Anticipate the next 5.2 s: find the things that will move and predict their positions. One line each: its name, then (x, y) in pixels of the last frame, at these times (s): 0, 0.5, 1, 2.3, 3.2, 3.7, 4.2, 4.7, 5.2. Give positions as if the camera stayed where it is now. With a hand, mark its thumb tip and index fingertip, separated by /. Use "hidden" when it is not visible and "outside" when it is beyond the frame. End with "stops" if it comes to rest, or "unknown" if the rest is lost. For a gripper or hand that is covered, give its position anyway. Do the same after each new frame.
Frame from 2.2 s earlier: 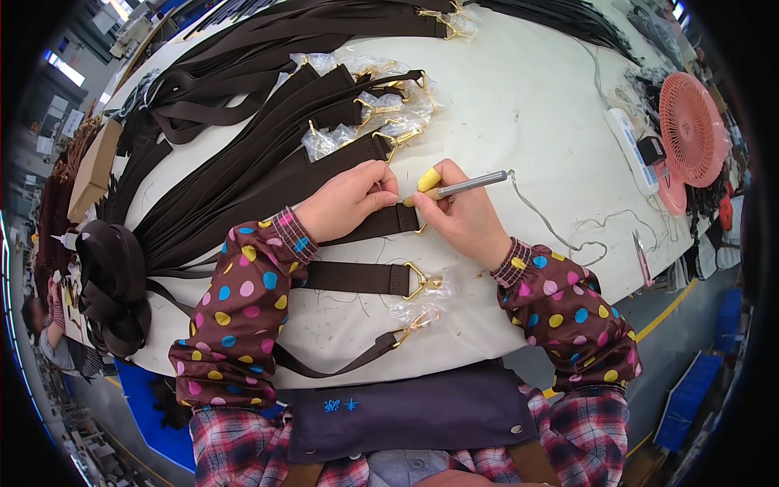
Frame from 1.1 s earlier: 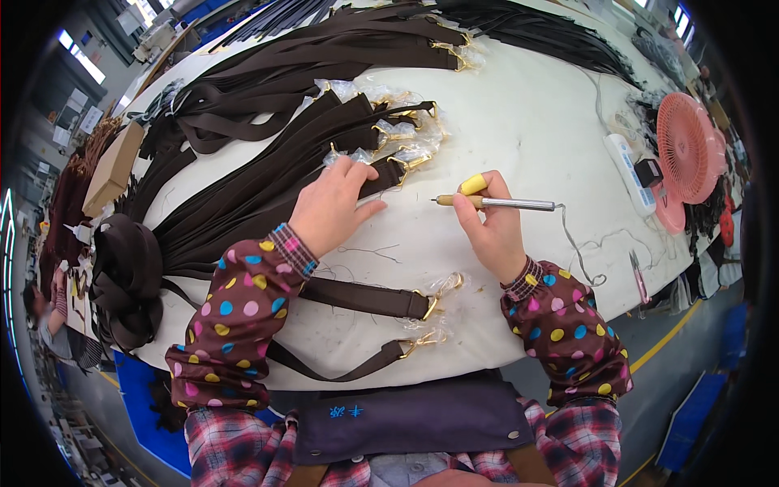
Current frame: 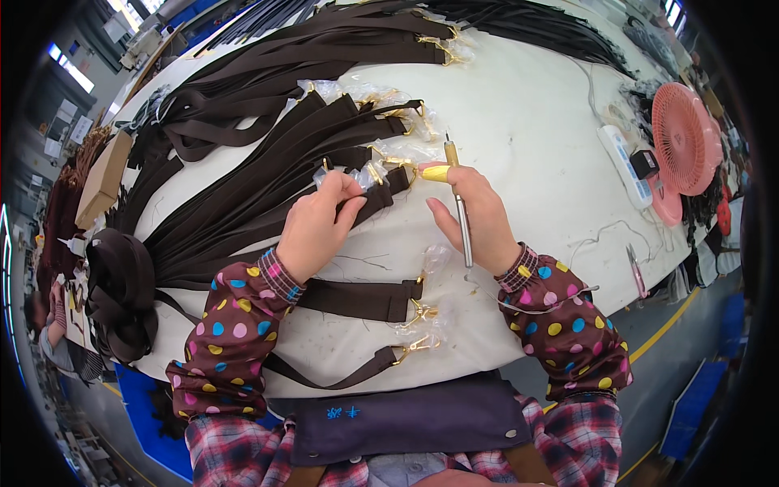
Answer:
corded silver thread-burning pen: (460, 202) (452, 206) (455, 198) (459, 209) (455, 269) (453, 229) (458, 249) (463, 246) (464, 239)
brown strap with gold clasp: (374, 200) (369, 210) (343, 202) (337, 193) (377, 238) (382, 251) (373, 255) (375, 254) (384, 251)
brown strap with gold clasp: hidden (395, 196) (395, 196) (384, 194) (374, 184) (374, 184) (359, 186) (364, 182) (370, 178)
left hand: (359, 198)/(352, 190) (378, 214)/(379, 204) (349, 199)/(350, 182) (338, 194)/(343, 173) (381, 237)/(382, 213) (377, 242)/(384, 222) (373, 162)/(368, 158) (397, 185)/(401, 177) (396, 237)/(400, 207)
right hand: (435, 201)/(432, 173) (431, 206)/(431, 179) (428, 188)/(428, 171) (429, 200)/(430, 185) (444, 267)/(434, 257) (428, 237)/(430, 214) (442, 255)/(439, 239) (444, 250)/(440, 234) (439, 247)/(436, 222)

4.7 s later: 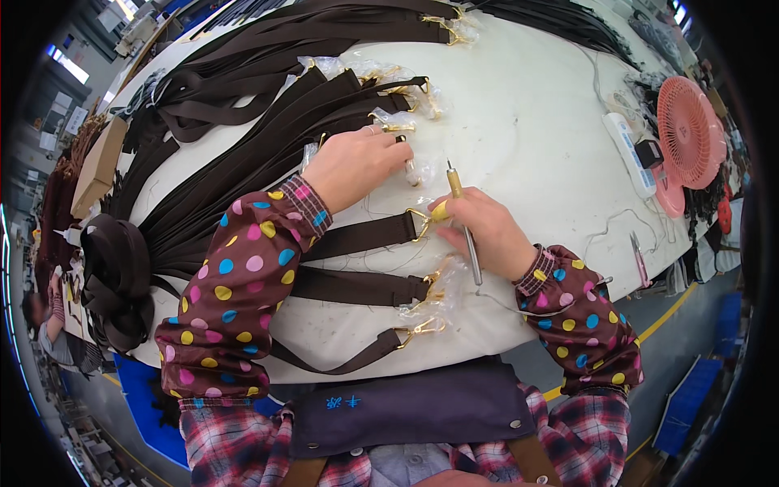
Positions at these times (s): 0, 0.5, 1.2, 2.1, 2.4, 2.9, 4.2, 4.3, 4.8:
corded silver thread-burning pen: (466, 226) (467, 219) (456, 220) (498, 214) (480, 183) (461, 199) stops
brown strap with gold clasp: (375, 234) (383, 230) (375, 227) (376, 225) (383, 226) (388, 224) stops
left hand: (398, 163)/(401, 155) (396, 216)/(401, 186) (354, 281)/(347, 276) (424, 294)/(412, 268) (398, 245)/(393, 217) (391, 232)/(381, 228) (388, 226)/(382, 225) (384, 246)/(380, 240) (387, 239)/(385, 228)
right hand: (446, 231)/(442, 214) (441, 227)/(438, 201) (433, 221)/(427, 203) (462, 203)/(450, 179) (430, 192)/(438, 189) (416, 214)/(431, 204) (416, 218)/(426, 210) stops

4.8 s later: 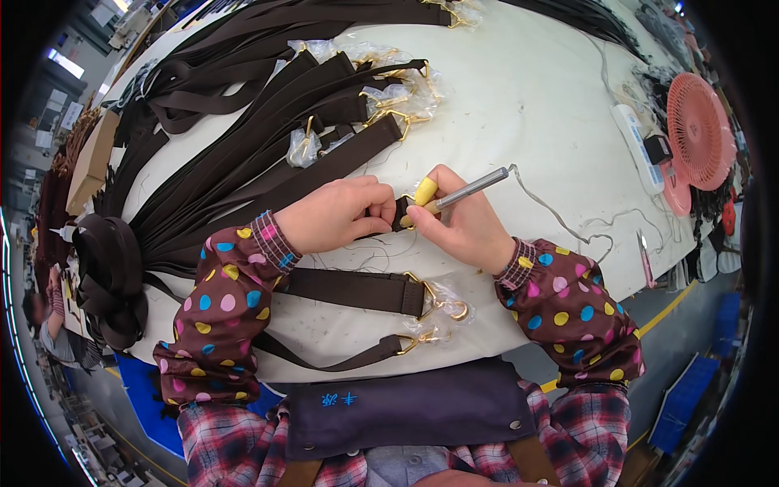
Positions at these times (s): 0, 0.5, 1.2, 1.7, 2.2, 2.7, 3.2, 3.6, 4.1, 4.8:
left hand: (383, 233)/(381, 222) (386, 225)/(381, 216) (386, 191)/(377, 191) (382, 191)/(378, 189) (376, 205)/(370, 196) (379, 198)/(371, 193) (380, 200)/(371, 194) (381, 233)/(363, 201) (383, 236)/(378, 211) (381, 211)/(374, 207)
right hand: (411, 213)/(425, 204) (409, 215)/(425, 207) (410, 196)/(428, 188) (410, 195)/(426, 187) (407, 197)/(424, 188) (405, 198)/(423, 189) (406, 198)/(424, 190) (415, 192)/(431, 182) (418, 210)/(434, 198) (408, 219)/(425, 206)

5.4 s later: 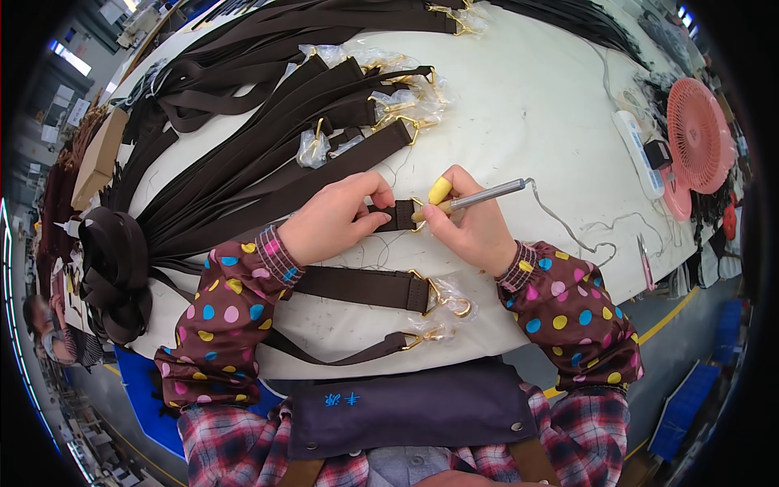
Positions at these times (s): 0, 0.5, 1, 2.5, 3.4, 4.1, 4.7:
brown strap with gold clasp: (389, 217) (388, 222) (388, 221) (384, 221) (385, 221) (380, 255) (380, 255)
left hand: (385, 220)/(383, 207) (394, 221)/(395, 213) (394, 218)/(395, 211) (393, 201)/(387, 195) (399, 194)/(388, 193) (365, 163)/(353, 160) (384, 178)/(377, 155)
right hand: (422, 211)/(436, 202) (419, 217)/(435, 205) (419, 215)/(436, 204) (421, 193)/(436, 188) (419, 198)/(432, 192) (423, 195)/(438, 188) (436, 194)/(448, 189)

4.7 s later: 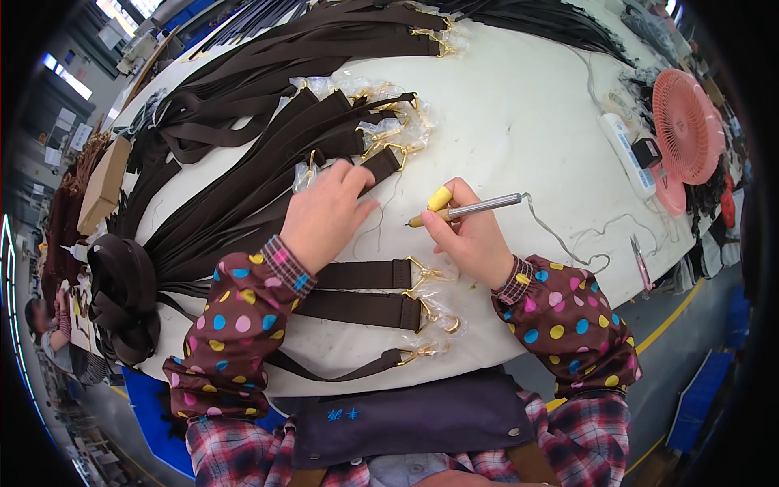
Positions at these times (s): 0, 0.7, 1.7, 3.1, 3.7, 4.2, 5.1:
corded silver thread-burning pen: (465, 211) (483, 199) (471, 203) (465, 208) (469, 200) stops
brown strap with gold clasp: (374, 170) (400, 229) (408, 229) (405, 231) stops
left hand: (374, 204)/(366, 183) (403, 248)/(410, 216) (409, 239)/(401, 234) (404, 235)/(399, 232) (401, 216)/(393, 216) (399, 210)/(393, 212) (399, 209)/(393, 211)
right hand: (422, 216)/(434, 210) (438, 209)/(450, 203) (430, 221)/(444, 210) (427, 225)/(437, 217) (427, 212)/(441, 203) stops

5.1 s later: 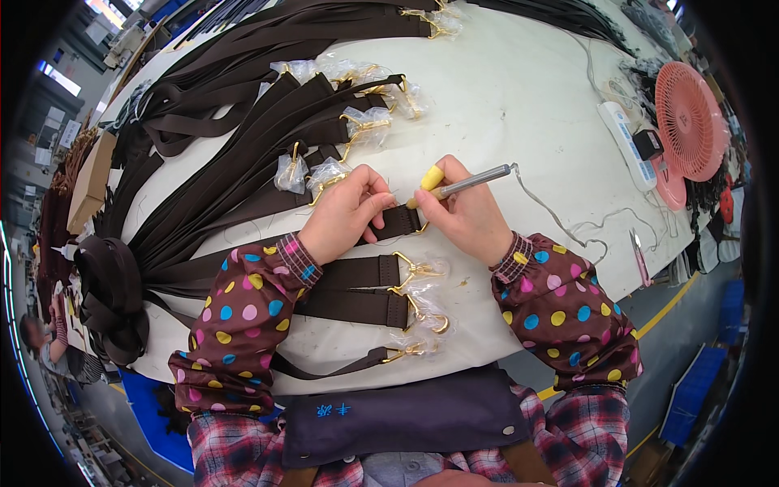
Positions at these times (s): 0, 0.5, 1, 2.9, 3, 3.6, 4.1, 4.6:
corded silver thread-burning pen: (459, 186) (455, 186) (454, 187) (453, 201) (453, 201) (452, 202) (465, 196) (465, 197)
left hand: (389, 197)/(384, 199) (389, 196)/(383, 198) (390, 197)/(385, 199) (384, 229)/(375, 218) (384, 229)/(376, 218) (383, 224)/(379, 213) (390, 220)/(396, 209) (399, 220)/(396, 213)
right hand: (415, 197)/(433, 188) (412, 198)/(430, 189) (411, 199)/(430, 188) (408, 218)/(424, 205) (408, 218)/(424, 205) (409, 217)/(425, 204) (420, 209)/(432, 200) (418, 213)/(432, 203)

